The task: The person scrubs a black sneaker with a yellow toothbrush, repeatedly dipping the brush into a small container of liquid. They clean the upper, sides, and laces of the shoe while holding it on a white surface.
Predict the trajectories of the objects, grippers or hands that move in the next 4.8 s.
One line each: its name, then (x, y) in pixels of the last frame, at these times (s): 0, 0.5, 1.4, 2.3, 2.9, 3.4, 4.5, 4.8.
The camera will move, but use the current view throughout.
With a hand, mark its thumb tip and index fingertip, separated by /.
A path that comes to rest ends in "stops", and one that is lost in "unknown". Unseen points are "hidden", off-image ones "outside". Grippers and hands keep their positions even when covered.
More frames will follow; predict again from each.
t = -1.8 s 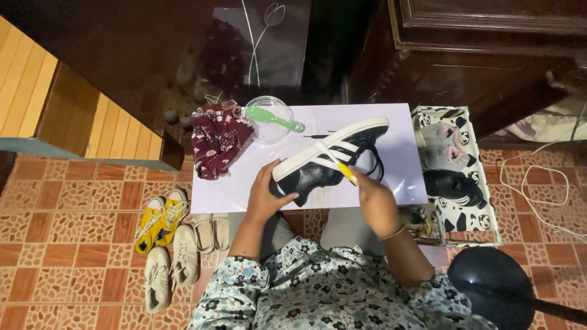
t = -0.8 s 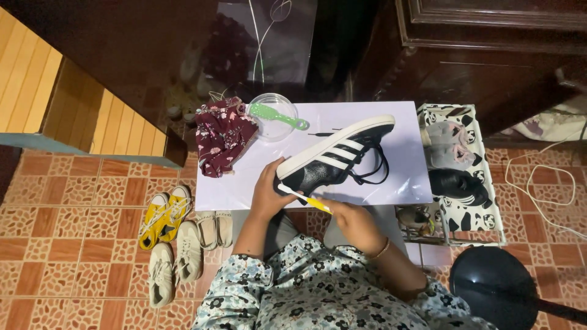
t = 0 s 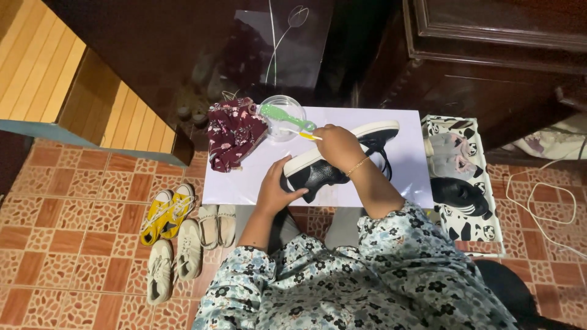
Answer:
black sneaker with white stripes: (330, 166) (342, 158) (354, 154) (330, 149) stops
yellow and white toothbrush: (306, 136) (394, 157) (406, 176) (340, 211) (358, 184) (348, 197) (345, 190) (340, 197)
left hand: (307, 192)/(290, 157) (293, 188)/(310, 170) (331, 198)/(330, 171) (302, 174)/(295, 158) (303, 181)/(292, 161) stops
right hand: (320, 139)/(316, 136) (404, 173)/(390, 164) (417, 192)/(407, 182) (363, 225)/(349, 216) (373, 204)/(360, 194) (366, 216)/(353, 205) (363, 209)/(355, 203) (356, 217)/(346, 206)

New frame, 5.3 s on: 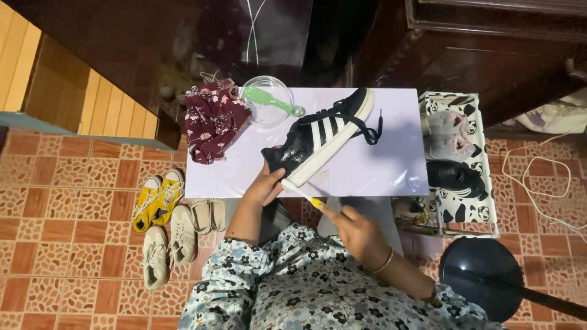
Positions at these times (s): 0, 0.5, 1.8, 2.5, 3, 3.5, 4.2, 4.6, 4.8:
black sneaker with white stripes: (320, 138) (320, 137) (292, 155) (292, 152) (292, 150) (297, 157) (292, 177) (281, 180) (277, 178)
yellow and white toothbrush: (316, 202) (317, 194) (367, 161) (377, 154) (364, 168) (382, 193) (369, 176) (400, 146) (403, 154)
left hand: (286, 167)/(277, 145) (284, 168)/(279, 147) (245, 176)/(244, 149) (247, 173)/(249, 145) (248, 173)/(251, 144) (271, 202)/(258, 169) (268, 237)/(258, 206) (258, 236)/(251, 207) (252, 231)/(242, 201)
right hand: (340, 219)/(323, 209) (340, 211)/(325, 202) (381, 184)/(372, 174) (384, 179)/(381, 162) (371, 188)/(365, 171) (397, 203)/(386, 197) (378, 192)/(368, 182) (409, 159)/(398, 148) (414, 169)/(408, 156)

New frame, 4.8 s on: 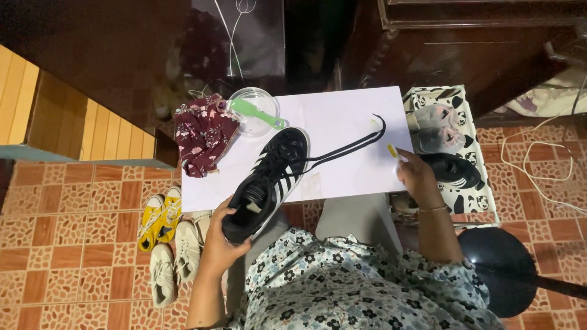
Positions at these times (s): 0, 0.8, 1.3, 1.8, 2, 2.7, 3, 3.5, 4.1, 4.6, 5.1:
yellow and white toothbrush: (391, 148) (371, 161) (348, 165) (344, 166) (380, 146) (385, 163) (394, 155) (348, 176) (374, 167) (378, 162) (382, 160)
left hand: (249, 238)/(236, 211) (250, 236)/(236, 206) (251, 237)/(238, 205) (253, 238)/(239, 206) (252, 238)/(238, 207) (254, 238)/(239, 205) (252, 238)/(237, 207) (254, 231)/(239, 200) (255, 219)/(231, 190) (351, 190)/(350, 162) (345, 169)/(347, 158)
right hand: (402, 162)/(396, 150) (385, 181)/(376, 163) (361, 181)/(353, 165) (359, 185)/(349, 167) (390, 163)/(385, 149) (396, 184)/(386, 164) (400, 177)/(397, 159) (361, 193)/(351, 176) (383, 187)/(378, 169) (387, 181)/(382, 164) (388, 177)/(383, 160)

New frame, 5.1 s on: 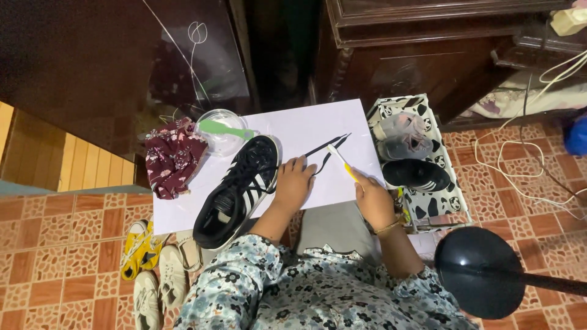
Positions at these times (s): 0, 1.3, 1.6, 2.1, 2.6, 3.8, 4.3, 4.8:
black sneaker with white stripes: (238, 191) (238, 191) (238, 191) (238, 191) (238, 191) (249, 182) (259, 175) (261, 175)
yellow and white toothbrush: (348, 168) (340, 173) (331, 180) (349, 182) (359, 186) (329, 182) (304, 163) (316, 157)
left hand: (313, 179)/(315, 168) (302, 173)/(307, 171) (303, 173)/(307, 171) (310, 174)/(308, 163) (284, 232)/(285, 214) (228, 217)/(203, 195) (240, 209)/(212, 187) (242, 211)/(213, 187)
right hand: (355, 184)/(349, 168) (351, 189)/(345, 174) (343, 195)/(335, 181) (353, 199)/(349, 180) (367, 199)/(361, 188) (339, 200)/(335, 181) (318, 185)/(311, 167) (327, 177)/(322, 160)

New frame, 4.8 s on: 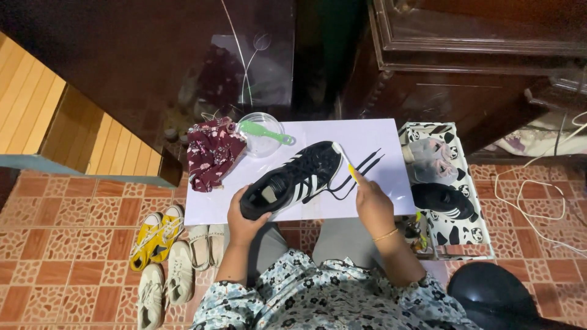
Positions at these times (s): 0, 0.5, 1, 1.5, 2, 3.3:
yellow and white toothbrush: (351, 169) (341, 160) (331, 160) (349, 163) (346, 184) (375, 203)
left hand: (271, 212)/(247, 186) (272, 213)/(246, 187) (273, 213)/(247, 186) (273, 214)/(246, 187) (272, 213)/(247, 187) (310, 178)/(315, 174)
right hand: (360, 189)/(356, 173) (352, 179)/(348, 163) (343, 183)/(335, 166) (359, 186)/(354, 168) (355, 204)/(350, 192) (383, 224)/(380, 208)

